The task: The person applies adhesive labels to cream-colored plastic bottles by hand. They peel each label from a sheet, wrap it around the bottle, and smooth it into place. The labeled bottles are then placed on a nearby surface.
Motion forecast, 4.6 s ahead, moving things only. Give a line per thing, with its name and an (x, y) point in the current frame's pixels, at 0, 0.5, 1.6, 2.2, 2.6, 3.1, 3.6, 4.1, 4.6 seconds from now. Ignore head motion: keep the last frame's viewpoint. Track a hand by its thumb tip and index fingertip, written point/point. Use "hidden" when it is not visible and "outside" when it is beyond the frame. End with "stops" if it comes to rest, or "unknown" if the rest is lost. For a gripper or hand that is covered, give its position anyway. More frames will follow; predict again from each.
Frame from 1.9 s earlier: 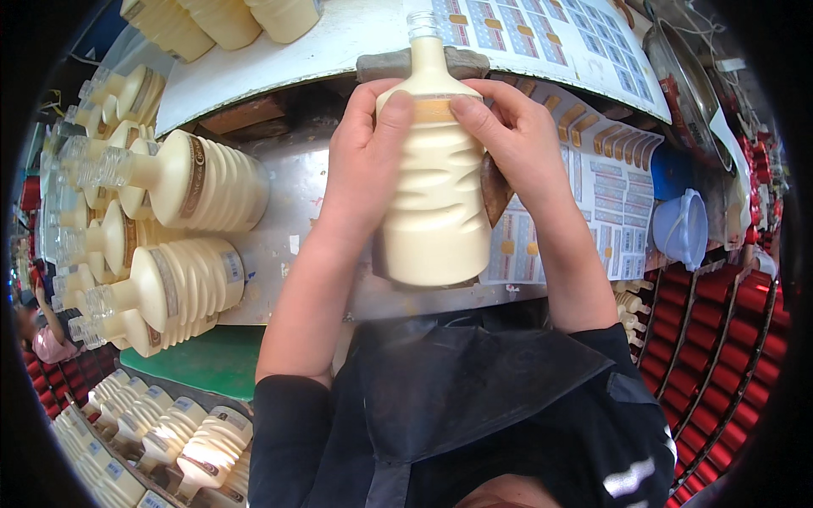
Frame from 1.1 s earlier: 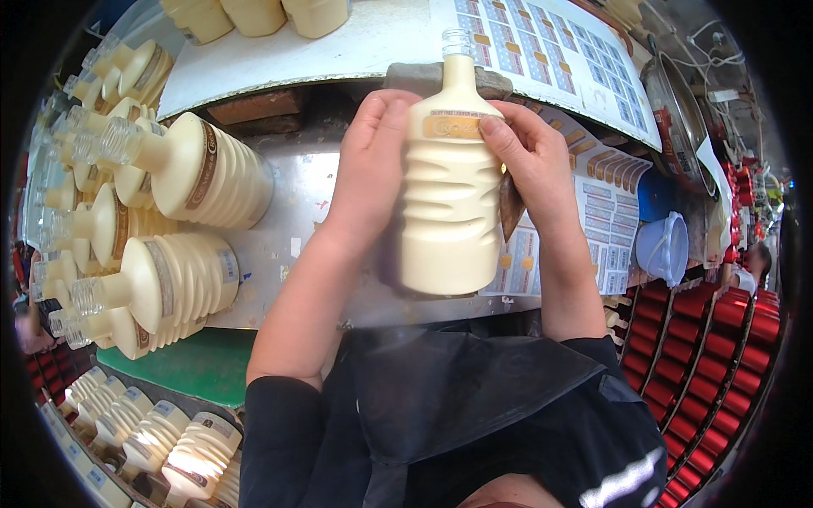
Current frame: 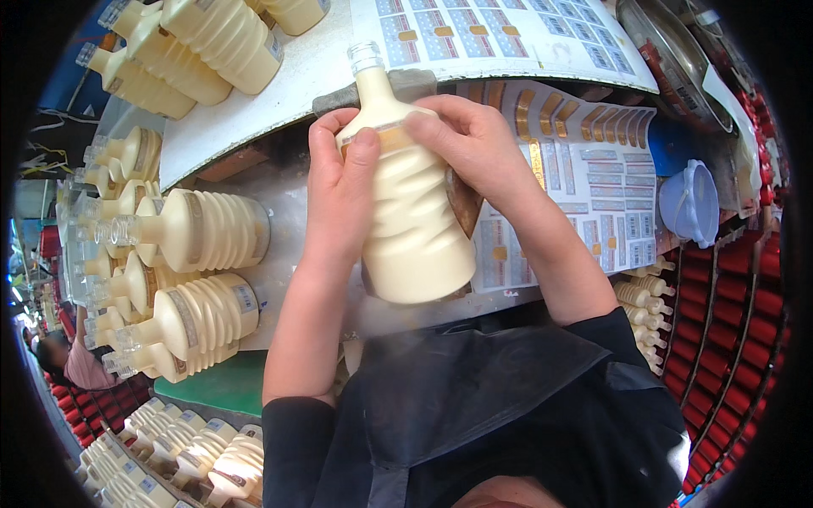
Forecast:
cream ribbed bottle: (409, 197) (411, 197) (411, 197) (415, 194) (415, 196) (413, 198) (427, 209) (428, 205) (405, 195)
brown flat scraper: (465, 203) (461, 207) (425, 142) (417, 70) (441, 87) (440, 82) (383, 89) (322, 103) (467, 89)
left hand: (363, 125)/(359, 117) (348, 131)/(357, 117) (321, 135)/(368, 115) (316, 136)/(367, 113) (349, 141)/(364, 121) (401, 197)/(379, 150) (434, 188)/(387, 137) (426, 188)/(373, 142) (385, 203)/(364, 158)
right hand: (411, 118)/(410, 120) (420, 114)/(406, 115) (443, 148)/(435, 124) (403, 74)/(409, 37) (445, 70)/(448, 40) (444, 71)/(449, 40) (335, 120)/(329, 93) (352, 115)/(339, 72) (484, 88)/(487, 54)

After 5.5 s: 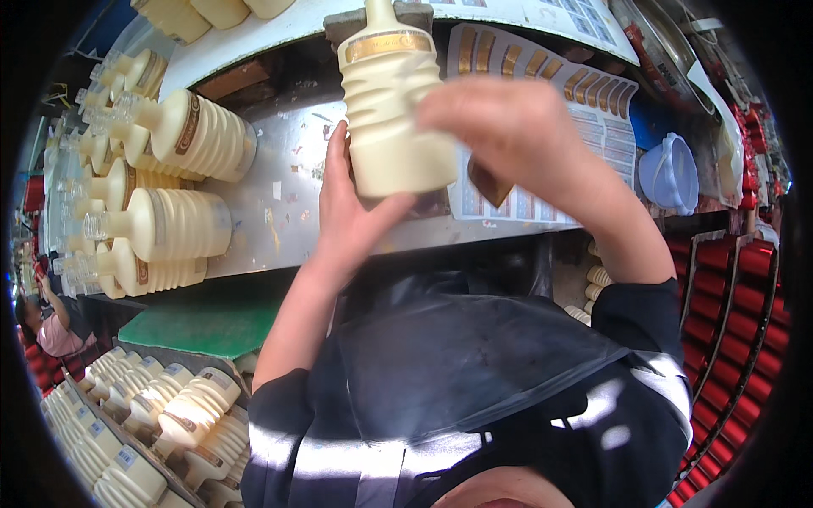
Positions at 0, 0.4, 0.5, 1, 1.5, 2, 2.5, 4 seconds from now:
brown flat scraper: (490, 180) (485, 201) (484, 205) (479, 223) (472, 237) (470, 231) (481, 221) (445, 166)
wide patterned label with gold emblem: (417, 99) (402, 163) (404, 164) (405, 164) (404, 164) (405, 163) (408, 165) (394, 167)
left hand: (410, 193)/(340, 124) (386, 153)/(349, 119) (386, 156)/(348, 121) (392, 154)/(352, 122) (372, 156)/(348, 122) (381, 153)/(354, 123) (356, 156)/(343, 125) (364, 156)/(351, 129)
right hand: (458, 134)/(444, 120) (469, 181)/(449, 169) (477, 173)/(456, 161) (434, 154)/(428, 139) (437, 166)/(433, 138) (428, 158)/(425, 141) (444, 149)/(434, 139) (456, 155)/(454, 128)

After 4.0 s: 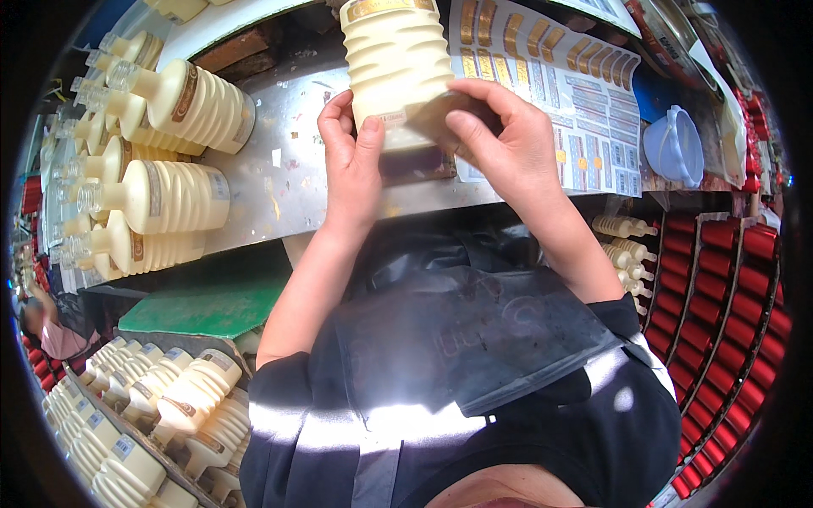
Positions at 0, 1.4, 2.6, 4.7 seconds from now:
brown flat scraper: (451, 123) (417, 125) (444, 147) (388, 128)
wide patterned label with gold emblem: (399, 126) (438, 112) (396, 127) hidden
left hand: (367, 114)/(353, 91) (414, 142)/(366, 94) (365, 115)/(343, 93) (390, 140)/(337, 93)
right hand: (462, 112)/(459, 85) (443, 156)/(423, 144) (461, 136)/(467, 118) (402, 136)/(409, 115)

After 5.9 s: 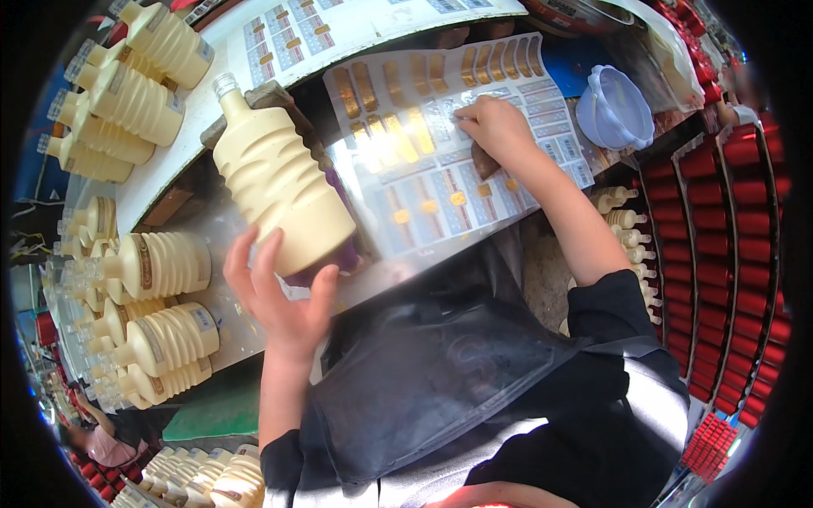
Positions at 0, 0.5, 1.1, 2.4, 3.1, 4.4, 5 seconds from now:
brown flat scraper: (485, 160) (478, 153) (476, 218) (340, 157) (346, 160) (344, 168) (352, 207)
narrow silver label strip: (447, 119) (446, 117) (378, 168) (266, 133) (266, 136) (266, 141) (264, 143)
left hand: (331, 258)/(283, 228) (414, 148)/(437, 159) (347, 163)/(345, 158) (228, 142)/(235, 137) (230, 153)/(241, 139) (255, 148)/(239, 142) (251, 182)/(258, 159)
right hand: (465, 124)/(461, 115) (456, 114)/(457, 114) (397, 170)/(393, 169) (288, 106)/(299, 115) (283, 105)/(285, 110) (285, 103)/(280, 104) (316, 136)/(304, 119)

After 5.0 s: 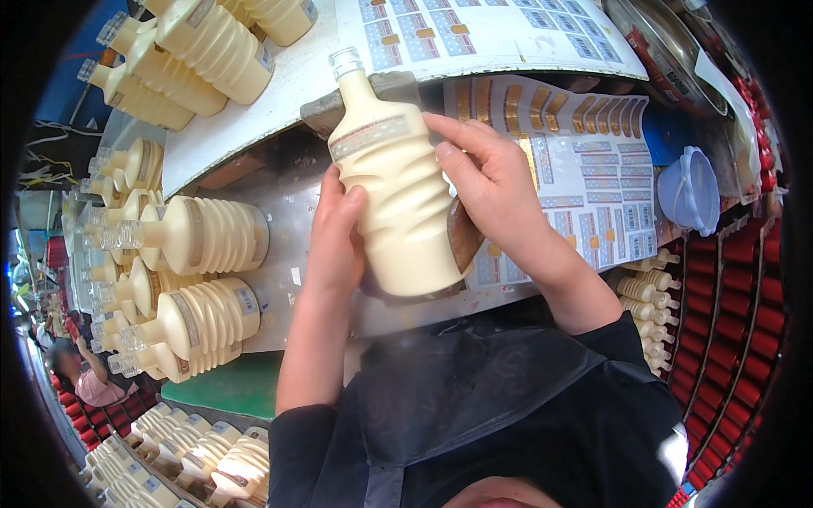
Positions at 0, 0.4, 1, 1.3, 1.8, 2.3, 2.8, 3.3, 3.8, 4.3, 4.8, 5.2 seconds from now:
cream ribbed bottle: (396, 190) (388, 192) (381, 192) (384, 192) (381, 192) (388, 190) (391, 191) (385, 195) (381, 198) (388, 195) (396, 192) (397, 191)
brown flat scraper: (464, 236) (472, 208) (476, 188) (465, 185) (470, 174) (462, 185) (460, 185) (416, 124) (404, 102) (393, 82) (452, 180) (444, 183)
left hand: (353, 177)/(356, 148) (393, 176)/(345, 151) (345, 149)/(331, 130) (338, 125)/(348, 126) (321, 130)/(344, 124) (330, 131)/(342, 124) (332, 132)/(342, 124) (287, 136)/(348, 119) (278, 144)/(346, 116) (360, 137)/(342, 118) (382, 129)/(342, 109) (357, 121)/(343, 119)
right hand: (444, 150)/(429, 124) (441, 148)/(418, 127) (431, 106)/(419, 100) (403, 110)/(404, 106) (413, 104)/(405, 103) (414, 105)/(403, 104) (411, 110)/(403, 106) (425, 108)/(422, 80) (353, 194)/(321, 183) (404, 78)/(406, 37) (404, 108)/(400, 107) (390, 112)/(403, 117)

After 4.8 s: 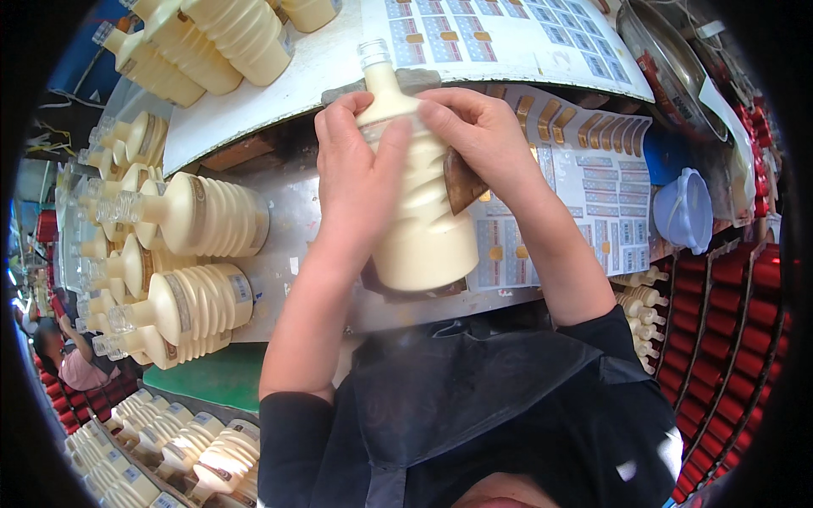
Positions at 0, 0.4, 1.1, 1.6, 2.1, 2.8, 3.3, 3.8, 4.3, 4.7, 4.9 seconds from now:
cream ribbed bottle: (413, 185) (412, 186) (415, 186) (408, 187) (398, 192) (409, 188) (414, 187) (408, 183) (401, 184) stops
brown flat scraper: (464, 180) (456, 183) (385, 73) (432, 77) (351, 69) (456, 70) (450, 71) (444, 73) (588, 124) (528, 128) (574, 131)
narrow silver label strip: (391, 126) (397, 125) (371, 132) (389, 128) stops
left hand: (402, 123)/(361, 100) (378, 113)/(359, 110) (384, 138)/(348, 110) (424, 235)/(353, 169) (435, 232)/(352, 159) (412, 203)/(342, 134) (422, 199)/(353, 132) (404, 204)/(344, 133) (403, 241)/(338, 181) (407, 257)/(342, 193) (412, 259)/(344, 197)
right hand: (425, 106)/(418, 104) (412, 107)/(420, 115) (404, 71)/(416, 31) (446, 74)/(454, 37) (367, 78)/(371, 52) (460, 73)/(470, 37) (338, 96)/(338, 67) (458, 84)/(467, 46) (600, 76)/(591, 58) (530, 70)/(526, 50) (589, 84)/(586, 72)

